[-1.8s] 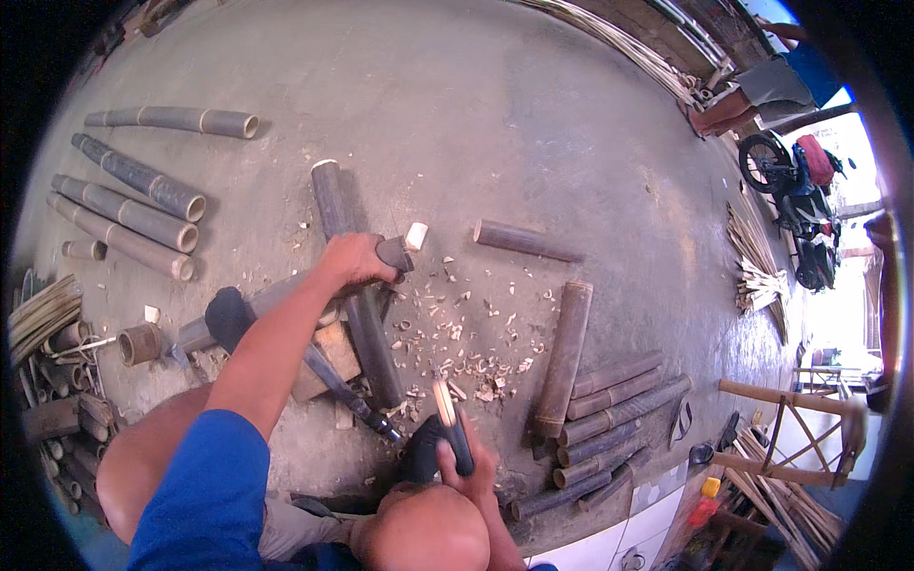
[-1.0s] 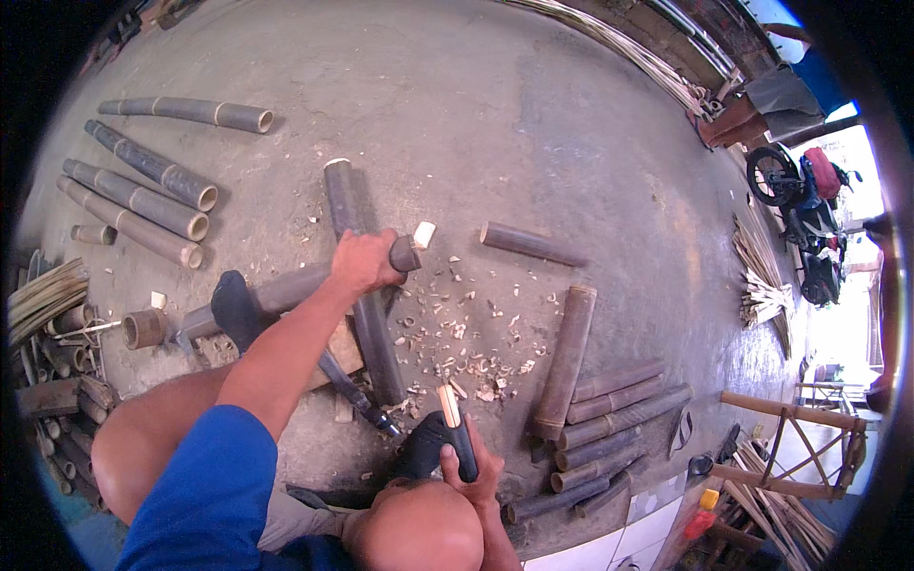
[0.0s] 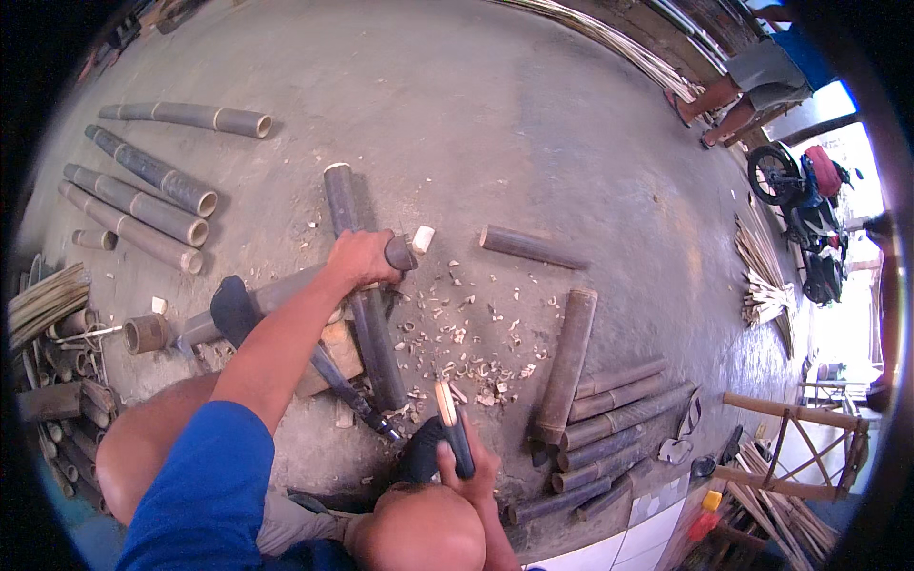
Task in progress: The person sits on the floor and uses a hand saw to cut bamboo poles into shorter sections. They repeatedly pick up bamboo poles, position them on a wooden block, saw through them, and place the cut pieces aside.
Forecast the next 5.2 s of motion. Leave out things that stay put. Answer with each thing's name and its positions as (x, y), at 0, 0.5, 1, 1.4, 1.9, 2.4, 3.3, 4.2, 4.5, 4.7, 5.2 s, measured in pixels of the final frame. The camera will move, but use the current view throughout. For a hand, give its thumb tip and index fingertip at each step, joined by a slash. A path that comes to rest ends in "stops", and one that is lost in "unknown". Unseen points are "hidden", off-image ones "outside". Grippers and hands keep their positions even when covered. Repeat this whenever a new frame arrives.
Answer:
hand saw with orange and black handle: (434, 363) (436, 367) (433, 361) (415, 276) (412, 269) (414, 278) (457, 361) (489, 374) stops
brown bamboo pole: (290, 291) (289, 292) (289, 292) (288, 293) (288, 290) (285, 286) (286, 299) (364, 200) (254, 176) (181, 209) (142, 268)
dark grey bamboo pole: (364, 297) (364, 297) (364, 297) (364, 297) (364, 297) (364, 297) hidden (365, 297) (360, 284) (362, 276) (424, 278)
left hand: (394, 281)/(386, 247) (393, 282)/(383, 251) (394, 284)/(385, 252) (395, 285)/(386, 254) (393, 285)/(384, 257) (390, 282)/(382, 251) (401, 290)/(386, 256) (402, 222)/(394, 160) (274, 138)/(269, 92) (151, 174)/(148, 143) (93, 277)/(94, 258)
right hand: (435, 434)/(461, 397) (437, 435)/(459, 400) (434, 431)/(459, 395) (417, 354)/(438, 327) (414, 354)/(437, 326) (415, 355)/(435, 329) (467, 450)/(477, 426) (392, 396)/(409, 376) (367, 387)/(398, 356) (369, 378)/(398, 359) (425, 380)/(439, 366)

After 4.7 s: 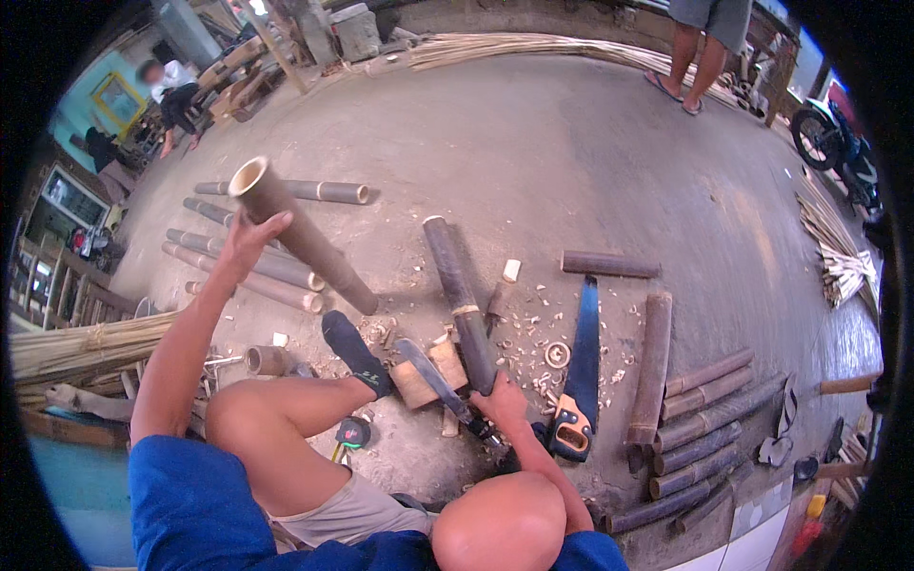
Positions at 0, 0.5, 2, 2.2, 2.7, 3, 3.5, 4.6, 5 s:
brown bamboo pole: (311, 246) (273, 295) (277, 325) (292, 322) (302, 350) (304, 375) (306, 376) (355, 258) (380, 345)
dark grey bamboo pole: (464, 310) (514, 305) (584, 327) stops
machete with dark handle: (444, 391) (444, 391) (440, 391) (434, 386) (398, 351) (344, 329) (345, 326) (429, 331) (398, 340)
left hand: (288, 217)/(277, 199) (228, 295)/(225, 287) (260, 327)/(254, 320) (262, 322)/(261, 310) (316, 367)/(303, 338) (322, 392)/(300, 352) (328, 400)/(300, 354) (390, 309)/(381, 295) (362, 376)/(360, 357)
right hand: (473, 395)/(500, 378) (522, 389)/(536, 379) (463, 433)/(483, 427) (432, 431)/(438, 434) (425, 414)/(440, 412) (379, 387)/(396, 382) (382, 385)/(397, 378) (440, 389)/(453, 390) (435, 386)/(455, 383)

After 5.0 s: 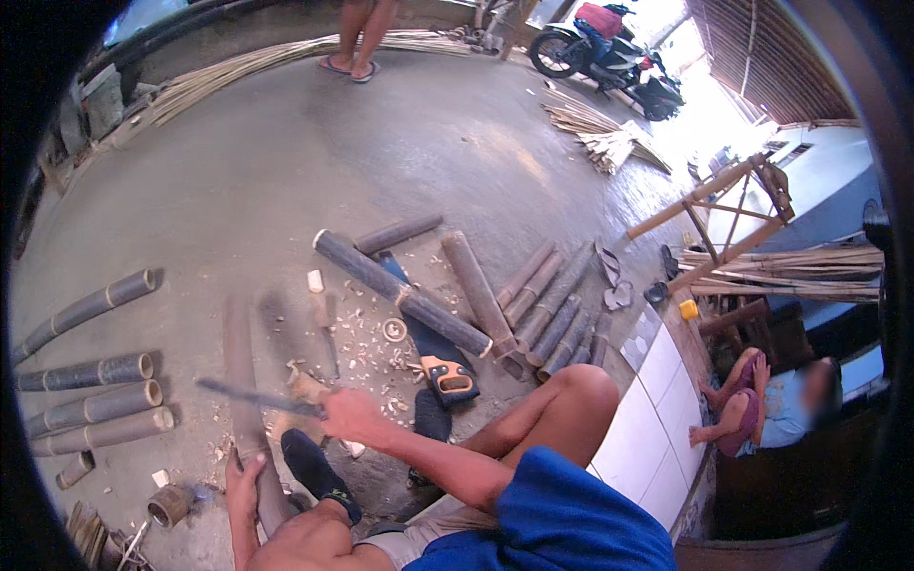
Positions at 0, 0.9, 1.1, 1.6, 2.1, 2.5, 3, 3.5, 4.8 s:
brown bamboo pole: (249, 417) (258, 437) (255, 435) (255, 435) (256, 435) hidden hidden hidden hidden
machete with dark handle: (264, 400) (268, 418) (265, 494) (262, 499) (256, 486) (244, 423) (264, 431) (258, 440) (259, 406)
left hand: (257, 455)/(239, 441) (295, 516)/(275, 497) (292, 514)/(276, 499) (280, 513)/(285, 503) (276, 512)/(298, 510) unknown
right hand: (319, 420)/(331, 407) (309, 443)/(319, 432) (313, 457)/(320, 445) (307, 453)/(312, 439) (305, 451)/(313, 438) (301, 444)/(306, 435) (307, 448)/(311, 441) (303, 450)/(310, 438) (310, 411)/(318, 397)

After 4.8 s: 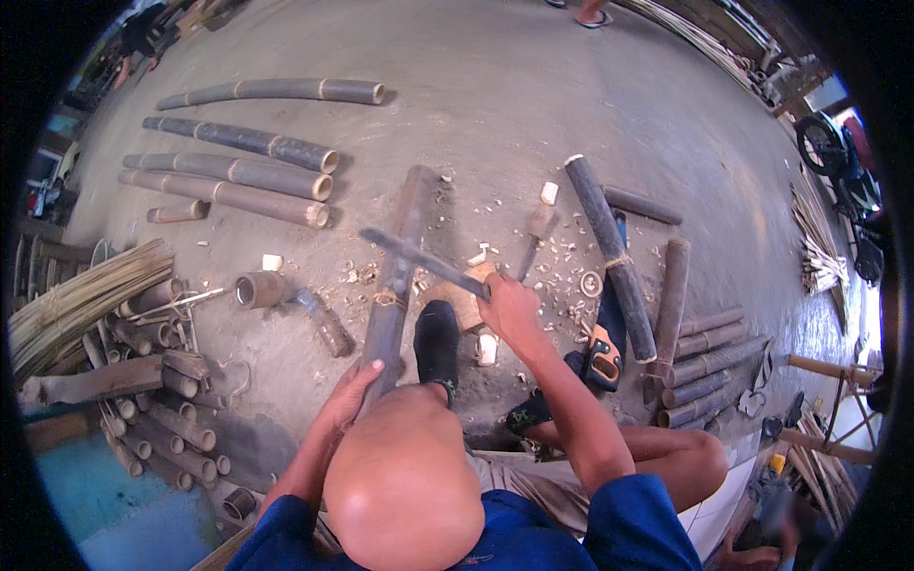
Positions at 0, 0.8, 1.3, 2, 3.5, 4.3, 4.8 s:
brown bamboo pole: hidden (403, 284) (398, 290) (392, 295) (387, 291) stops
machete with dark handle: (428, 263) (392, 305) (407, 296) (390, 302) (394, 321) (380, 307) (390, 278)
right hand: (475, 299)/(489, 292) (441, 338)/(449, 335) (440, 335)/(453, 332) (434, 336)/(446, 329) (439, 326)/(452, 317) (431, 329)/(442, 321) (431, 315)/(446, 310)

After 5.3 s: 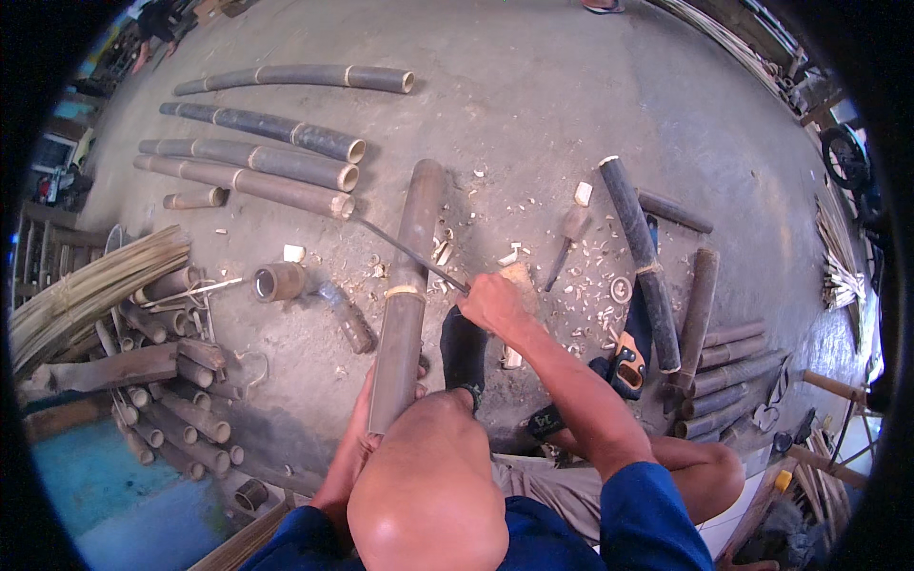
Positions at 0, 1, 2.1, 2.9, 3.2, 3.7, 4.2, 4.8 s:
brown bamboo pole: (406, 288) (401, 291) (325, 246) (386, 244) (387, 246) (384, 248) stops
machete with dark handle: (414, 256) (388, 290) (538, 304) (521, 292) (512, 249) (525, 289) (522, 291) (515, 287)
left hand: (377, 359)/(415, 369) (388, 367)/(416, 366) (258, 250)/(272, 234) (350, 209)/(352, 211) (350, 214)/(358, 213) (340, 222)/(360, 213) (336, 209)/(336, 202) (311, 224)/(327, 210)
right hand: (453, 316)/(466, 308) (445, 319)/(458, 313) (534, 351)/(540, 364) (528, 329)/(541, 326) (528, 324)/(539, 320) (528, 335)/(541, 334) (526, 327)/(540, 325) (526, 338)/(537, 336)

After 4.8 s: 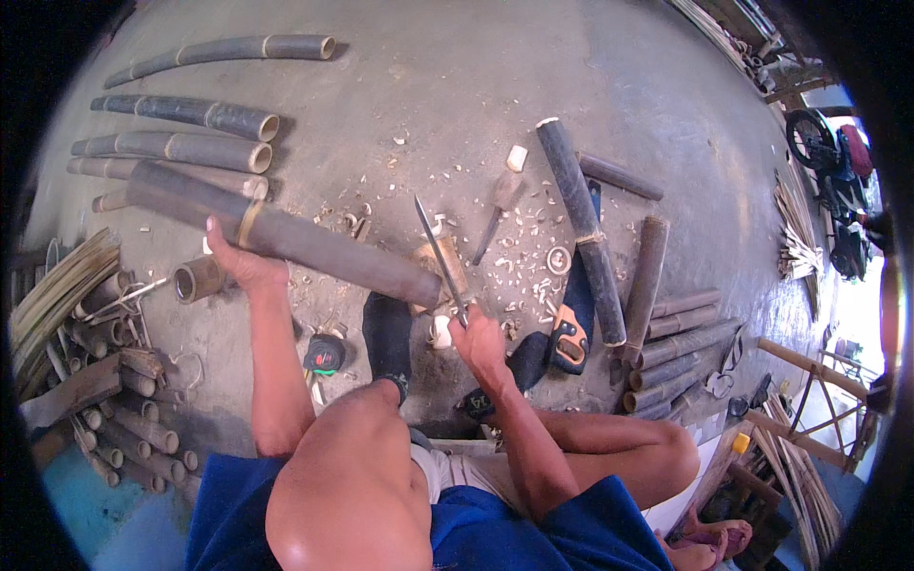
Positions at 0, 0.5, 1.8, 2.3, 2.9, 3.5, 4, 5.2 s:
machete with dark handle: (441, 261) (447, 244) (446, 266) (440, 238) (447, 261) (452, 209) (450, 218) (444, 258)
left hand: (213, 220)/(233, 199) (231, 212)/(236, 199) (212, 213)/(227, 198) (222, 205)/(217, 197) (214, 211)/(222, 200) (218, 209)/(219, 200) (210, 201)/(221, 188) (213, 196)/(221, 188)

